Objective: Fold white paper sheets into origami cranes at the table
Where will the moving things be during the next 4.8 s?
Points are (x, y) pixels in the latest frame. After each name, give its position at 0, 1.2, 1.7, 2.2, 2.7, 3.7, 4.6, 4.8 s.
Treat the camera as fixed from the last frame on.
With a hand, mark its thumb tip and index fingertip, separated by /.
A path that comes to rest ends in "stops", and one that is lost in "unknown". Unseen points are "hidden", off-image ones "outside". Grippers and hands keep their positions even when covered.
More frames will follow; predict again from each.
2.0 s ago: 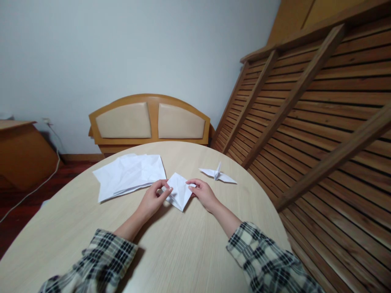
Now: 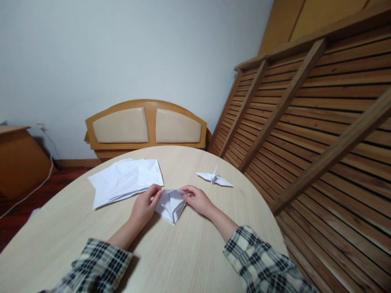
left hand: (163, 191)/(162, 194) (162, 195)/(164, 190) (163, 191)/(162, 198) (162, 194)/(161, 196) (159, 187)/(164, 192) (166, 201)/(171, 191) (164, 195)/(164, 200) (162, 189)/(165, 196)
right hand: (180, 196)/(177, 193) (183, 196)/(180, 194) (178, 193)/(180, 197) (178, 191)/(181, 197) (183, 189)/(187, 197) (183, 199)/(176, 195) (180, 196)/(182, 201) (180, 196)/(182, 202)

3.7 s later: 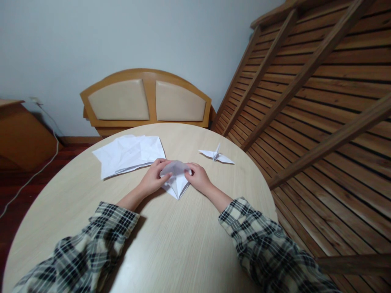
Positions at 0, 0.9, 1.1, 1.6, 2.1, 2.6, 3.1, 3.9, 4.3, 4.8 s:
left hand: (169, 174)/(175, 165) (167, 169)/(168, 173) (166, 163)/(169, 170) (168, 172)/(173, 171) (170, 175)/(170, 179) (170, 176)/(165, 178) (168, 175)/(162, 178) (170, 174)/(164, 179) (170, 174)/(164, 178) (170, 175)/(170, 163)
right hand: (186, 172)/(179, 169) (183, 170)/(185, 175) (183, 170)/(185, 175) (187, 170)/(186, 173) (184, 172)/(186, 177) (183, 173)/(185, 178) (186, 167)/(181, 170) (183, 176)/(179, 176) (180, 177)/(180, 176) (180, 173)/(182, 174)

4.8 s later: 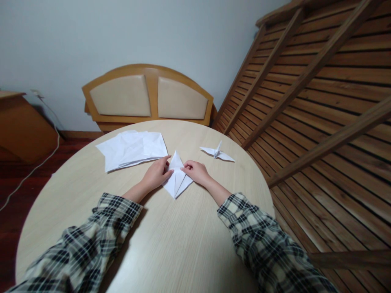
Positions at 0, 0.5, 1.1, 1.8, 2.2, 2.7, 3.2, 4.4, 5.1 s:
partly folded white origami paper: (177, 175) (177, 178) (176, 180) (177, 180) (177, 180) (177, 179) (178, 173) (176, 164) (180, 168)
left hand: (172, 170)/(172, 159) (173, 171)/(174, 171) (172, 173)/(176, 165) (175, 173)/(176, 165) (177, 179)/(176, 167) (177, 194)/(175, 167) (180, 186)/(174, 172) (171, 164)/(173, 165) (173, 165)/(174, 168)
right hand: (181, 169)/(183, 170) (182, 171)/(180, 165) (179, 173)/(174, 165) (178, 172)/(175, 163) (176, 172)/(173, 163) (178, 170)/(176, 162) (184, 160)/(180, 167) (191, 153)/(188, 151) (184, 160)/(184, 156)

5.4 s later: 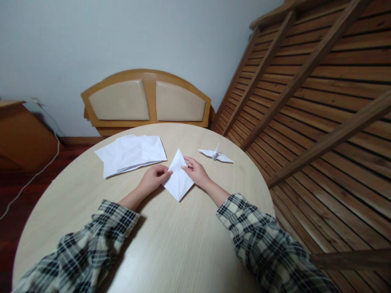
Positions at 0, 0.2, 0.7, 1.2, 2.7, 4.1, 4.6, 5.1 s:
left hand: (172, 172)/(168, 178) (170, 173)/(166, 179) (168, 173)/(164, 173) (171, 178)/(175, 175) (175, 198)/(175, 174) (178, 194)/(176, 177) (177, 202)/(177, 178) (178, 200)/(178, 177)
right hand: (181, 168)/(180, 158) (183, 168)/(182, 159) (187, 173)/(182, 172) (188, 178)/(183, 178) (181, 176)/(183, 176) (183, 174)/(183, 174) (187, 172)/(182, 174) (182, 176)/(180, 174)

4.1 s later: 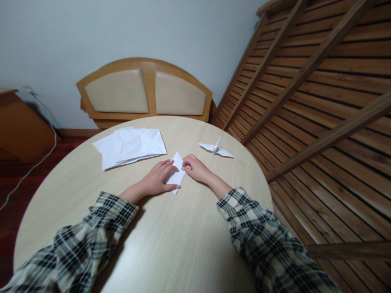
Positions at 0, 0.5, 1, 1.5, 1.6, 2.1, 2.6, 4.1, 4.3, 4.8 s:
left hand: (178, 188)/(177, 171) (177, 195)/(177, 171) (179, 193)/(178, 171) (160, 169)/(168, 168) (162, 170)/(168, 170) (165, 173)/(168, 173) (171, 171)/(168, 172) (179, 193)/(172, 171) (180, 192)/(173, 171) (172, 173)/(173, 170)

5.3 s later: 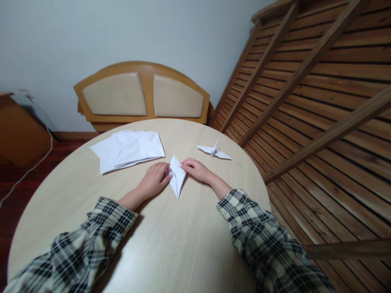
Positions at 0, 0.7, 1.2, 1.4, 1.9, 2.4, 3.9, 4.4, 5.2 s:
left hand: (172, 175)/(171, 174) (166, 181)/(166, 183) (166, 193)/(168, 183) (164, 196)/(168, 183) (166, 188)/(166, 182) (166, 185)/(165, 179) (165, 177)/(159, 178) (165, 175)/(162, 176) (163, 164)/(164, 170)
right hand: (180, 167)/(183, 172) (184, 176)/(182, 177) (184, 176)/(182, 177) (181, 174)/(181, 178) (183, 188)/(180, 181) (185, 187)/(181, 180) (182, 169)/(182, 172) (182, 175)/(180, 176) (182, 167)/(185, 173)

